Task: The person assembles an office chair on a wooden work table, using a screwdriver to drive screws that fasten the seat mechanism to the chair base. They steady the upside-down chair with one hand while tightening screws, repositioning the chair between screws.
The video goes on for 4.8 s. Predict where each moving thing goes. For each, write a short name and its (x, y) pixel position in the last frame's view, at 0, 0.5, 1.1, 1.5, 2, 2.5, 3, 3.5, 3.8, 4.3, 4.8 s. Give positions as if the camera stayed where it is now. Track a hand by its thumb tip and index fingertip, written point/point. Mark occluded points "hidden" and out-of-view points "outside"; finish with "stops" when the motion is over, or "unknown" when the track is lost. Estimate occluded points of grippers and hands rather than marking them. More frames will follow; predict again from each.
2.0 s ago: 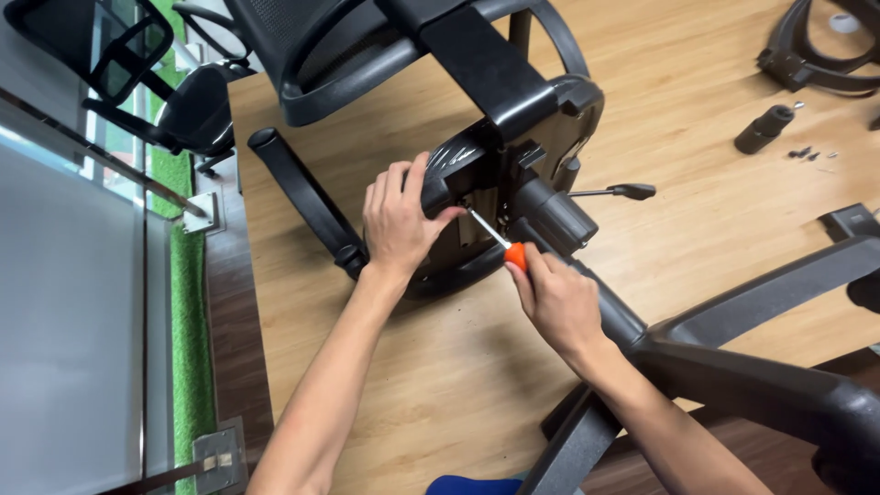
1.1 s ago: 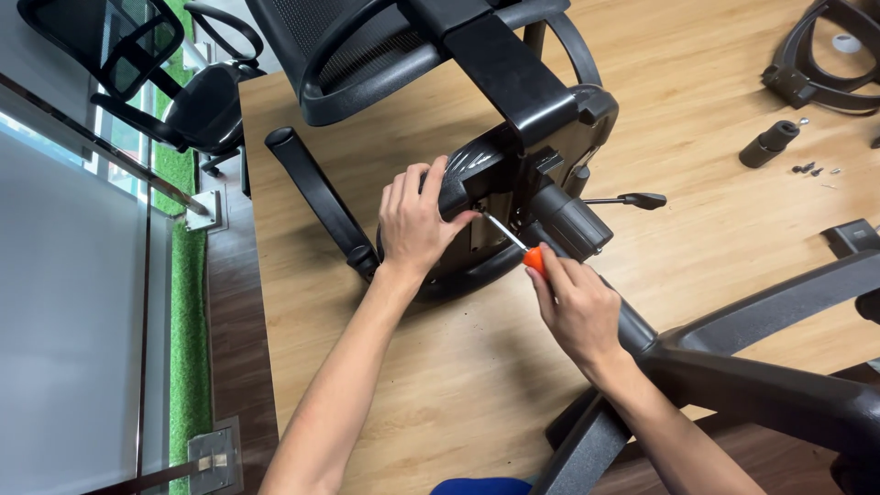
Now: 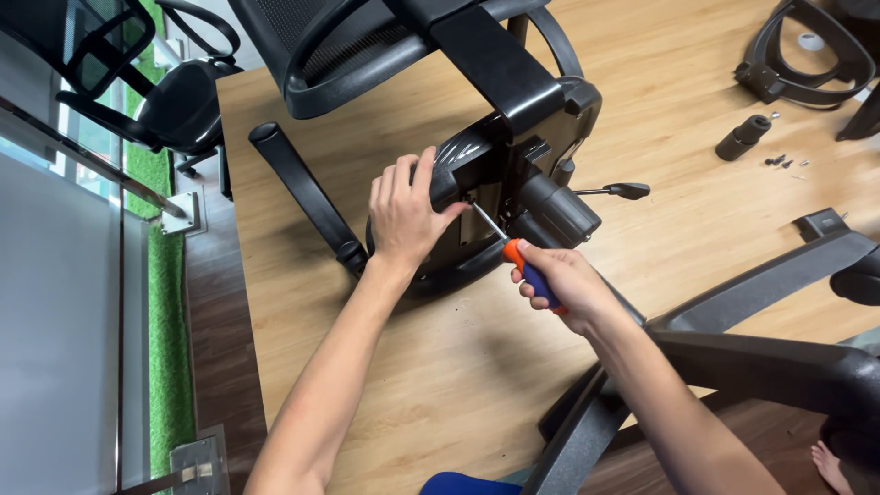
orange and blue screwdriver: (516, 252) (523, 244) (525, 248) (521, 243) (523, 242) (527, 241) (526, 241) (525, 236) (518, 239) stops
right hand: (522, 240)/(510, 263) (516, 257)/(529, 232) (523, 262)/(536, 240) (523, 255)/(531, 233) (525, 256)/(532, 234) (531, 253)/(533, 235) (531, 253)/(528, 233) (528, 246)/(528, 231) (520, 247)/(529, 231) (521, 259)/(527, 246) (527, 237)/(510, 256)

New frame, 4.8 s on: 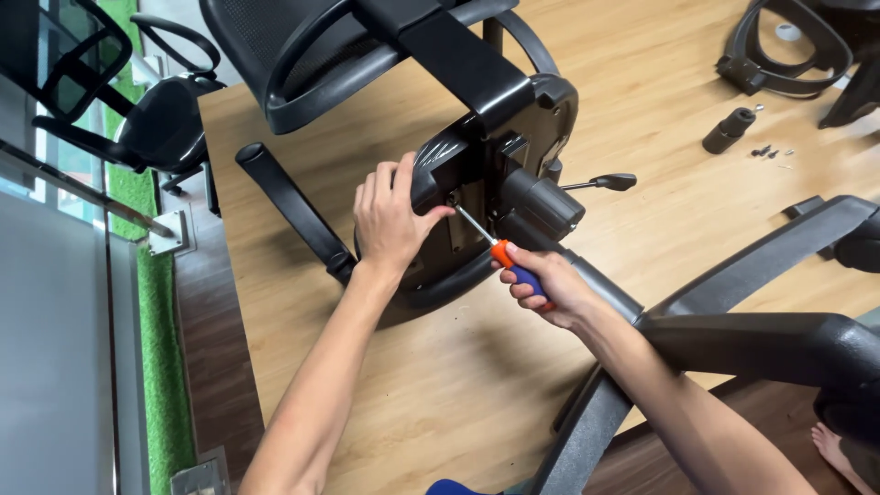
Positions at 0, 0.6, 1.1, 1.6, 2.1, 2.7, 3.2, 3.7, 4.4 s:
right hand: (511, 245)/(496, 265) (494, 256)/(513, 260) (511, 233)/(506, 272) (501, 258)/(517, 245) (496, 273)/(511, 264) (503, 242)/(495, 273) (504, 261)/(520, 239) (497, 260)/(486, 281) (507, 250)/(488, 281)

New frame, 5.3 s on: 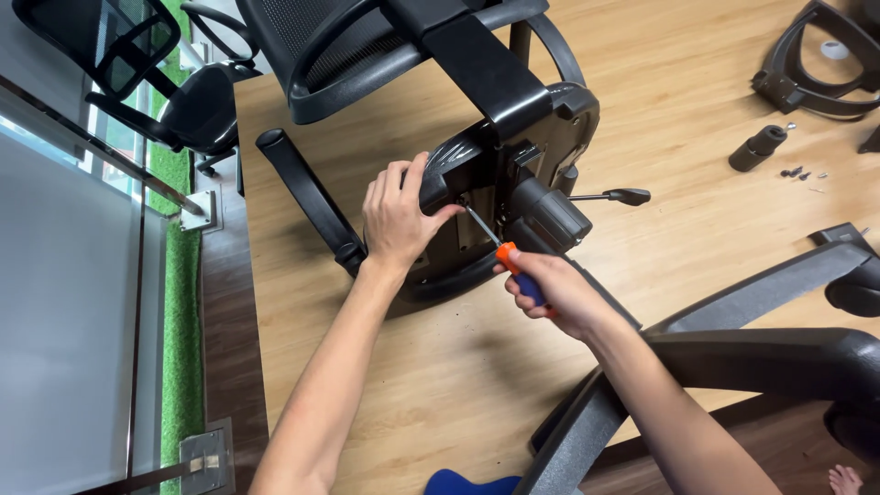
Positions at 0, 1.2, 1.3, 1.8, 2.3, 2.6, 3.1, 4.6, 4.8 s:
orange and blue screwdriver: (507, 254) (506, 255) (499, 257) (506, 252) (506, 258) (502, 260) (505, 269) (599, 192) (601, 192)
black mesh-back office chair: (514, 180) (508, 181) (505, 180) (507, 181) (509, 182) (502, 183) (496, 181) (512, 181) (515, 180)
left hand: (459, 211)/(423, 155) (455, 214)/(419, 154) (455, 212)/(417, 155) (454, 212)/(418, 153) (453, 211)/(418, 151) (458, 222)/(458, 169) (453, 209)/(450, 198) (546, 119)/(542, 85) (543, 126)/(536, 94)
right hand: (513, 252)/(498, 271) (506, 250)/(493, 271) (511, 249)/(494, 271) (515, 246)/(506, 268) (497, 267)/(507, 267) (495, 269)/(505, 265) (498, 280)/(500, 272) (596, 203)/(595, 201) (593, 200)/(595, 209)

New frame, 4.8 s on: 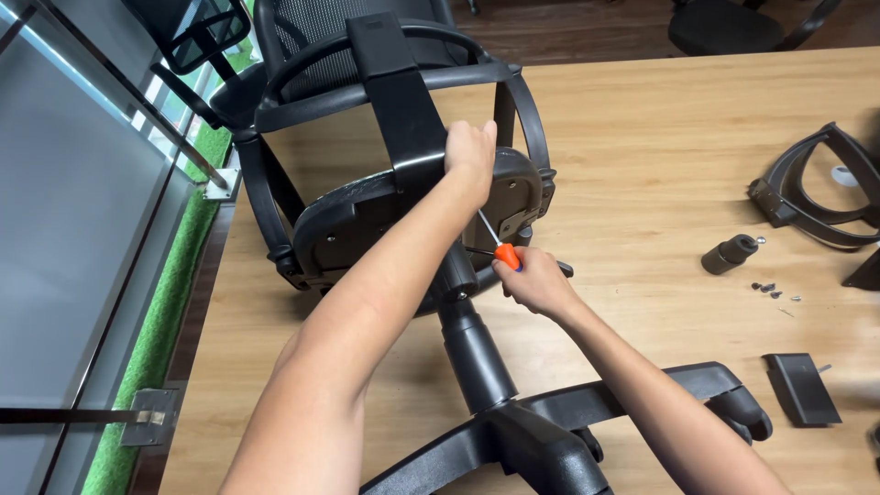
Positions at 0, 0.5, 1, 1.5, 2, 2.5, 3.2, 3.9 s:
orange and blue screwdriver: (507, 256) (500, 254) (496, 247) (497, 258) (490, 263) (503, 263) (499, 261) (504, 255)
left hand: (473, 180)/(474, 149) (469, 190)/(474, 158) (473, 186)/(477, 159) (448, 174)/(424, 147) (350, 241)/(300, 211) (353, 242)/(302, 216) (362, 240)/(299, 219) (364, 240)/(304, 219)
right hand: (495, 261)/(501, 271) (486, 257)/(495, 270) (497, 256)/(510, 258) (483, 262)/(491, 274) (476, 268)/(482, 277) (492, 262)/(508, 274) (497, 262)/(506, 267) (495, 270)/(499, 273)

